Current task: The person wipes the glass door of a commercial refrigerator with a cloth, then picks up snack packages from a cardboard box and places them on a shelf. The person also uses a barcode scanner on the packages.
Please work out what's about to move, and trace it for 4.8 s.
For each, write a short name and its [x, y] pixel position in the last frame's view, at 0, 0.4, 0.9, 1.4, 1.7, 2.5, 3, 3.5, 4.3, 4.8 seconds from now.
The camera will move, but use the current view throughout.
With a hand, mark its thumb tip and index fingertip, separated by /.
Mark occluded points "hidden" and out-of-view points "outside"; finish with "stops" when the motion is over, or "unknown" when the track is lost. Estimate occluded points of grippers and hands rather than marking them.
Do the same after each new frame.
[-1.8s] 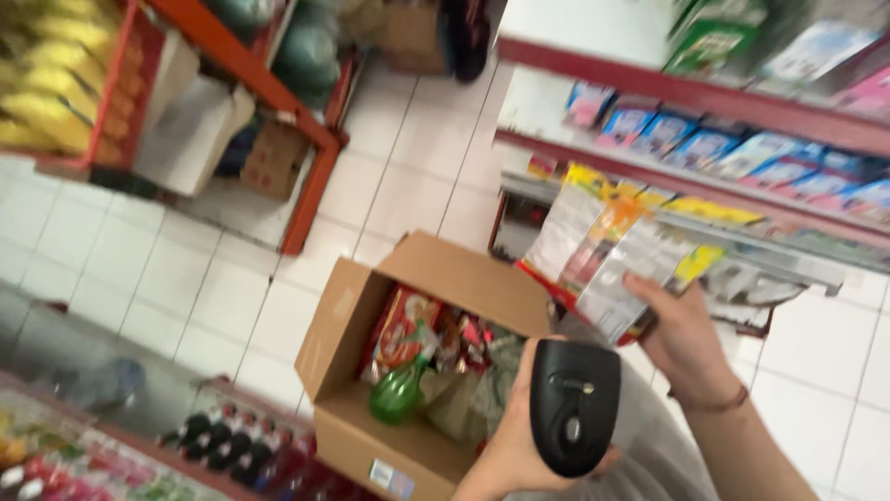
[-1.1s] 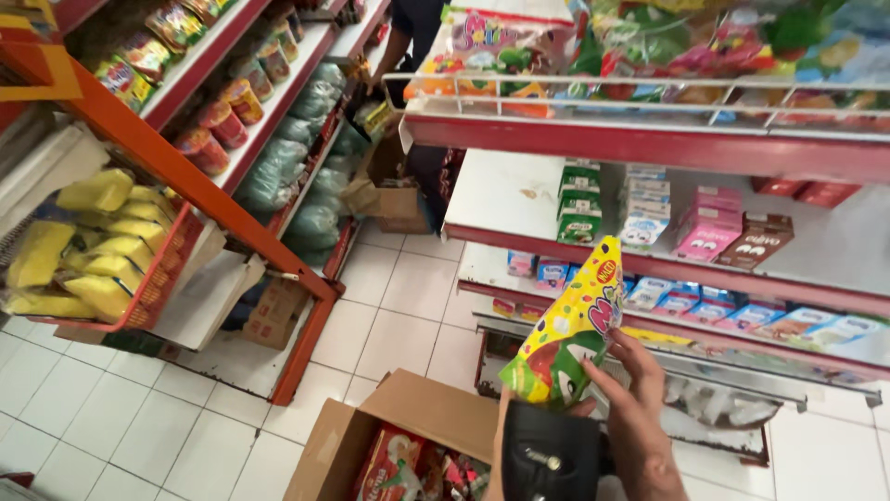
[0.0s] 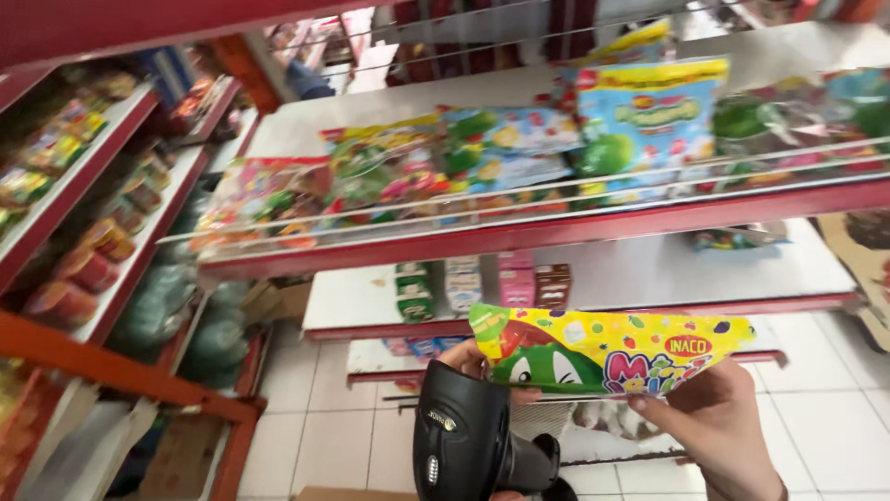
black barcode scanner: [463, 434] [592, 346] [729, 214] [726, 155] [754, 143] [713, 167] [523, 370] outside outside outside
yellow Inaco Mini Jelly bag: [609, 354] [775, 267] outside [887, 10] [834, 21] [818, 44] hidden hidden hidden hidden
left hand: [520, 458]/[524, 370] [666, 419]/[650, 318] [798, 296]/[787, 225] [802, 231]/[770, 138] [836, 203]/[774, 91] [801, 226]/[772, 138] [579, 408]/[543, 373] outside outside outside
right hand: [639, 404]/[651, 360] [799, 281]/[871, 234] outside outside outside outside [616, 252]/[628, 246] [392, 485]/[382, 479] outside outside

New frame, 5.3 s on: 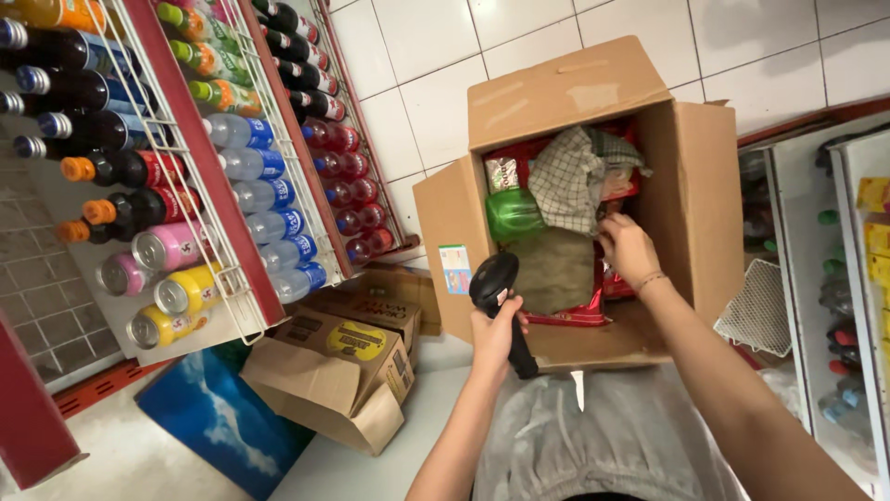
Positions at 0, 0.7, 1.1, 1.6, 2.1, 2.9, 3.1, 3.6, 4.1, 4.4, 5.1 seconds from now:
black barcode scanner: [495, 288] [671, 397] outside outside outside outside outside outside outside outside hidden
clear jelly bag with red and orange edges: hidden [839, 448] outside outside outside outside outside hidden hidden hidden hidden
left hand: [518, 298]/[517, 294] [640, 462]/[685, 350] outside outside outside outside outside outside outside outside unknown
right hand: [600, 236]/[600, 229] [837, 351]/[842, 366] outside outside outside outside outside outside outside outside unknown

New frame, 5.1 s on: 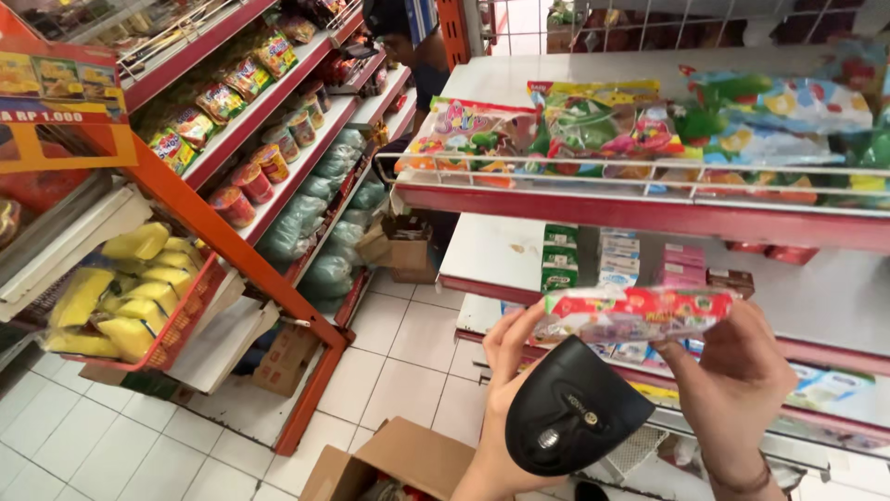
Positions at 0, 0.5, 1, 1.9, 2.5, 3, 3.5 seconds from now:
black barcode scanner: [573, 409] [570, 299] [522, 219] [526, 170] [529, 184] [472, 335] outside
clear jelly bag with red and orange edges: [633, 316] [609, 167] [587, 71] [575, 49] [579, 42] [579, 42] hidden
left hand: [594, 434]/[580, 364] [596, 325]/[572, 244] [557, 227]/[503, 148] [560, 187]/[504, 109] [560, 206]/[538, 156] [516, 345]/[494, 322] outside
right hand: [656, 340]/[698, 300] [652, 245]/[681, 204] [659, 168]/[660, 149] [656, 159]/[643, 138] [662, 165]/[661, 146] [615, 226]/[618, 208] [487, 398]/[476, 387]

